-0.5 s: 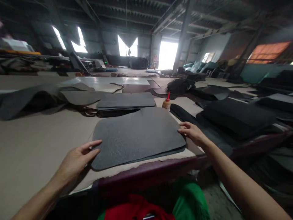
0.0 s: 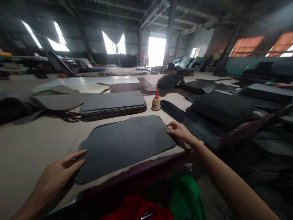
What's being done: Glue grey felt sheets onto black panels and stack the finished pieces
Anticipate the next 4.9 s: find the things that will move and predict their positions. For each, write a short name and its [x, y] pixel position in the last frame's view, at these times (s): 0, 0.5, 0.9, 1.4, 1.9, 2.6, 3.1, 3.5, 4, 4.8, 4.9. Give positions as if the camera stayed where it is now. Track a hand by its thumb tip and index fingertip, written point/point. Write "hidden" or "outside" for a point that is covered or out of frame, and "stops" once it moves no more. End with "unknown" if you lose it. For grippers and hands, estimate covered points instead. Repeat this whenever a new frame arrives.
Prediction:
grey felt sheet: [127, 145] [129, 145] [133, 142] [135, 142] [129, 141] [130, 142] [131, 142] [131, 142] [130, 143] [135, 141] [135, 142]
right hand: [167, 132]/[167, 127] [167, 134]/[167, 129] [168, 135]/[168, 131] [167, 135]/[168, 132] [170, 134]/[167, 131] [160, 121]/[161, 121] [162, 120]/[162, 121] [163, 121]/[163, 122] [164, 119]/[163, 118] [157, 117]/[158, 118] [157, 117]/[158, 118]

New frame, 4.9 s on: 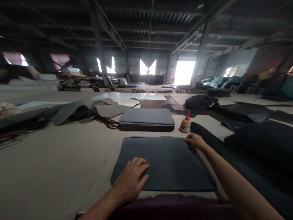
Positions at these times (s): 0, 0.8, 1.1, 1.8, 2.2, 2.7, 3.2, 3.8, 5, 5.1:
left hand: [146, 175]/[150, 167] [146, 173]/[149, 167] [146, 173]/[149, 166] [146, 173]/[149, 166] [146, 174]/[149, 167] [146, 174]/[149, 166] [146, 174]/[149, 166] [147, 173]/[149, 166] [131, 137]/[130, 136] [130, 139]/[129, 133]
right hand: [185, 140]/[187, 140] [183, 138]/[186, 139] [187, 134]/[188, 136] [184, 139]/[186, 140] [174, 144]/[176, 134] [181, 151]/[191, 144] [180, 146]/[182, 142] [189, 143]/[192, 145] [184, 178]/[181, 163] [184, 179]/[182, 163]

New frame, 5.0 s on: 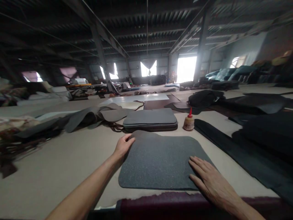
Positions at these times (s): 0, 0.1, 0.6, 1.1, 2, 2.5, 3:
grey felt sheet: [163, 161] [162, 161] [158, 161] [158, 161] [174, 166] [170, 171] [141, 151]
left hand: [135, 139]/[135, 137] [134, 140]/[134, 134] [148, 153]/[145, 142] [148, 142]/[147, 140] [159, 160]/[157, 149] [132, 208]/[138, 175] [115, 156]/[124, 156]
right hand: [190, 176]/[187, 161] [190, 177]/[187, 162] [195, 178]/[192, 162] [164, 148]/[167, 138] [178, 165]/[180, 151] [218, 206]/[204, 176] unknown

